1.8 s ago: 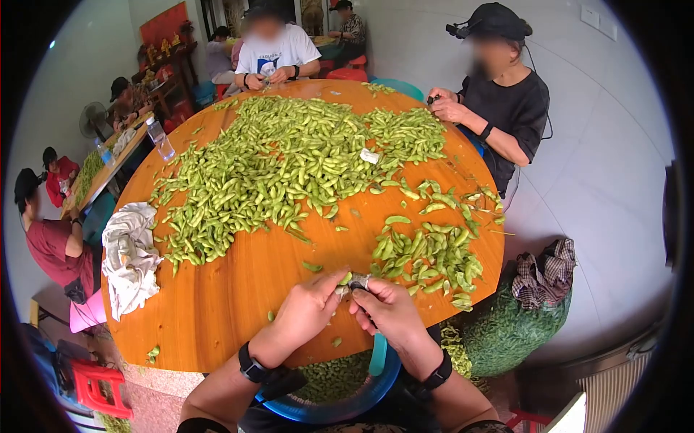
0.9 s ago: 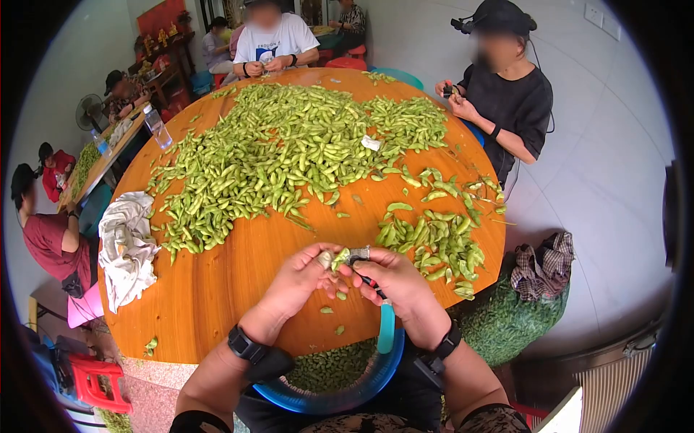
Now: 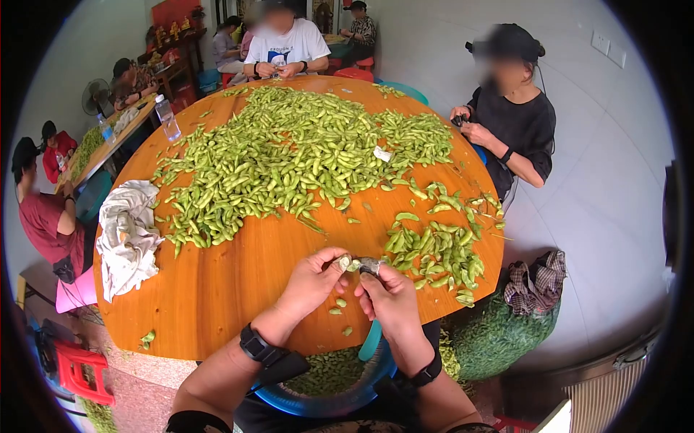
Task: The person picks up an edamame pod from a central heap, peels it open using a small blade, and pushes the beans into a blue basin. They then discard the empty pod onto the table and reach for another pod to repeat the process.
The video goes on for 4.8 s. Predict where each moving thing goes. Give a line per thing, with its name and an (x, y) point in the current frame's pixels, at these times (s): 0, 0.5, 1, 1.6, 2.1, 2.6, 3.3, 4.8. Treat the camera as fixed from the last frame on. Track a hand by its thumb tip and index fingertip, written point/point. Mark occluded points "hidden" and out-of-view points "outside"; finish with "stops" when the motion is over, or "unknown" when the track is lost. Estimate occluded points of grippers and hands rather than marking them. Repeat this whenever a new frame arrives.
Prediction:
small blade tool with teal handle: (375, 313) (380, 314) (385, 313) (377, 312) (372, 310) (376, 314) (440, 294) (400, 309)
green edamame pod: (350, 264) (352, 268) (355, 274) (352, 281) (344, 276) (347, 279) hidden hidden
green edamame pod: hidden hidden hidden hidden hidden hidden (310, 204) (367, 257)
left hand: (348, 259)/(354, 261) (346, 264)/(354, 261) (349, 278)/(365, 266) (357, 284)/(354, 276) (348, 276)/(348, 277) (348, 284)/(353, 282) (303, 226)/(309, 219) (359, 273)/(368, 257)
right hand: (364, 275)/(356, 271) (359, 276)/(362, 282) (367, 273)/(370, 280) (362, 273)/(364, 277) (356, 273)/(358, 278) (357, 280)/(360, 283) (439, 259)/(432, 264) (385, 277)/(377, 277)

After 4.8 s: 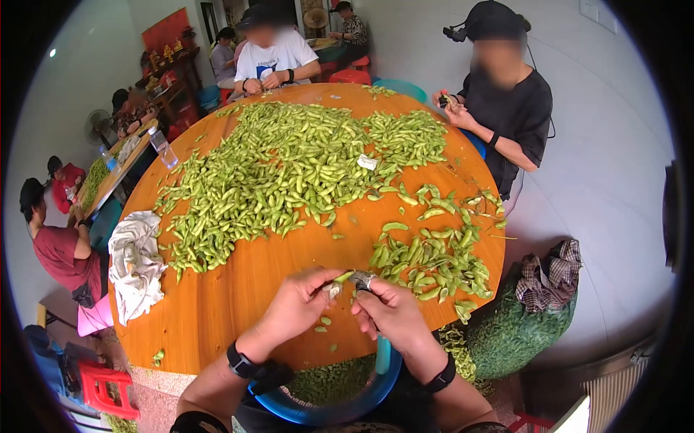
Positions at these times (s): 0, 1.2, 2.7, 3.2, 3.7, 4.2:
small blade tool with teal handle: (380, 328) (356, 319) (407, 309) (400, 320) (404, 293) (351, 318)
green edamame pod: (344, 277) (324, 283) hidden hidden hidden hidden
green edamame pod: hidden hidden (307, 275) (328, 277) hidden hidden
left hand: (336, 293)/(345, 276) (318, 291)/(325, 266) (296, 273)/(302, 269) (325, 280)/(325, 274) (284, 298)/(292, 291) (319, 313)/(325, 293)
right hand: (362, 296)/(355, 296) (332, 300)/(330, 305) (395, 276)/(389, 270) (373, 296)/(379, 295) (390, 289)/(389, 275) (340, 319)/(341, 317)

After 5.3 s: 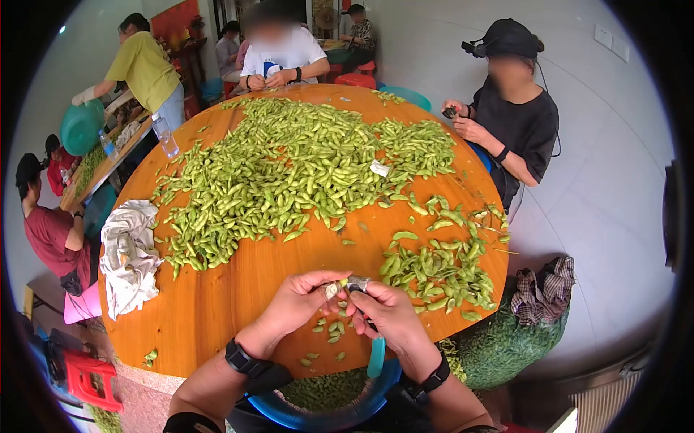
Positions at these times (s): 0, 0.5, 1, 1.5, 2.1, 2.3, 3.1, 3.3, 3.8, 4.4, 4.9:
small blade tool with teal handle: (374, 329) (378, 330) (376, 332) (381, 336) (450, 315) (453, 313) (453, 316) (405, 318) (375, 334) stops
green edamame pod: (343, 284) (344, 292) (340, 291) (339, 297) hidden hidden hidden hidden hidden hidden hidden
green edamame pod: hidden hidden hidden hidden hidden hidden (331, 218) (345, 268) (344, 287) (341, 286) (334, 282)
left hand: (336, 288)/(348, 272) (340, 299)/(347, 281) (331, 298)/(345, 280) (324, 296)/(330, 291) (355, 237)/(356, 228) (404, 257)/(421, 246) (317, 228)/(328, 216) (334, 284)/(350, 259) (337, 301)/(343, 280) (332, 296)/(344, 281) (325, 285)/(337, 282)
right hand: (354, 294)/(344, 298) (353, 296)/(346, 296) (354, 295)/(347, 295) (352, 305)/(344, 303) (440, 282)/(438, 292) (446, 281)/(444, 291) (440, 285)/(430, 278) (381, 287)/(376, 294) (349, 304)/(345, 309) (351, 295)/(345, 300) (347, 296)/(342, 299)

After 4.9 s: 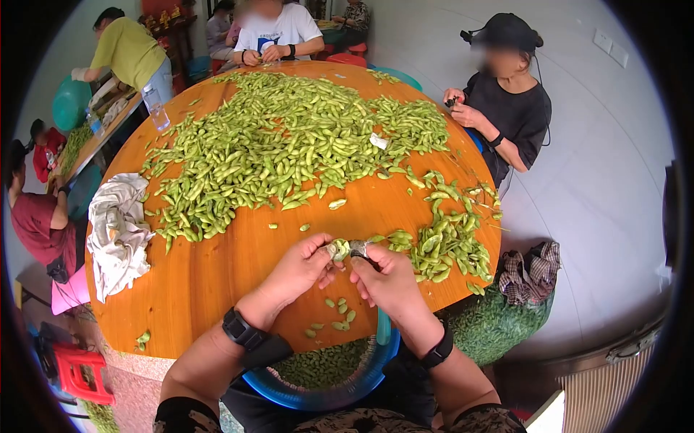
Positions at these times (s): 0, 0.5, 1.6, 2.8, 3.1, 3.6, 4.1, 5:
small blade tool with teal handle: (378, 298) (375, 300) (411, 283) (406, 276) (391, 279) (373, 310) (452, 294) (410, 341)
green edamame pod: (340, 248) (338, 252) (382, 231) hidden hidden hidden hidden hidden
left hand: (330, 251)/(342, 249) (328, 254)/(342, 250) (326, 254)/(339, 248) (316, 252)/(322, 249) (311, 243)/(318, 241) (341, 314)/(349, 300) (343, 378)/(358, 369) (296, 212)/(294, 204)
right hand: (355, 261)/(349, 264) (352, 265)/(345, 263) (397, 242)/(389, 238) (401, 275)/(408, 270) (384, 284)/(386, 278) (367, 312)/(369, 307) (444, 294)/(454, 286) (395, 329)/(393, 333)

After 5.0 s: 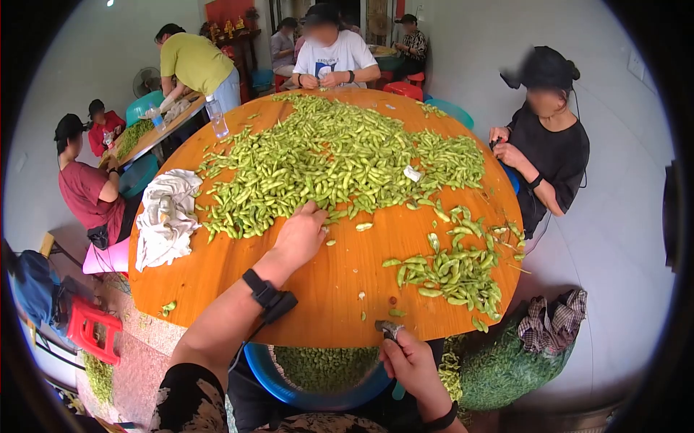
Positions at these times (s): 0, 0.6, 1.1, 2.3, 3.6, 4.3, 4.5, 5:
small blade tool with teal handle: (397, 357) (378, 331) (374, 333) (369, 319) (431, 323) (430, 322) (412, 315) (384, 305)
green edamame pod: hidden (349, 286) (352, 299) (348, 302) hidden hidden hidden hidden
left hand: (324, 228)/(324, 220) (340, 290)/(356, 281) (343, 305)/(355, 284) (341, 310)/(359, 293) (366, 229)/(364, 217) (340, 227)/(345, 217) (347, 252)/(352, 242) (354, 269)/(369, 250)
right hand: (386, 343)/(383, 347) (361, 302)/(359, 314) (357, 308)/(354, 310) (357, 315)/(355, 314) (429, 292)/(423, 297) (426, 294)/(420, 291) (402, 287)/(396, 288) (372, 273)/(366, 276)

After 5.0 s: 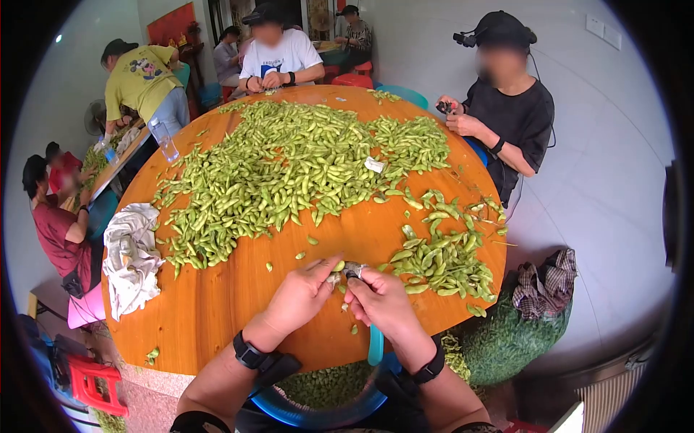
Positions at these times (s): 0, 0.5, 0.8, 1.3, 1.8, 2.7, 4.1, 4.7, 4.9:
left hand: (331, 281)/(342, 258) (334, 287)/(337, 263) (330, 285)/(338, 265) (324, 285)/(333, 257) (328, 286)/(344, 267) (321, 278)/(327, 267) (337, 288)/(352, 260) (332, 284)/(346, 263) (331, 278)/(344, 260)

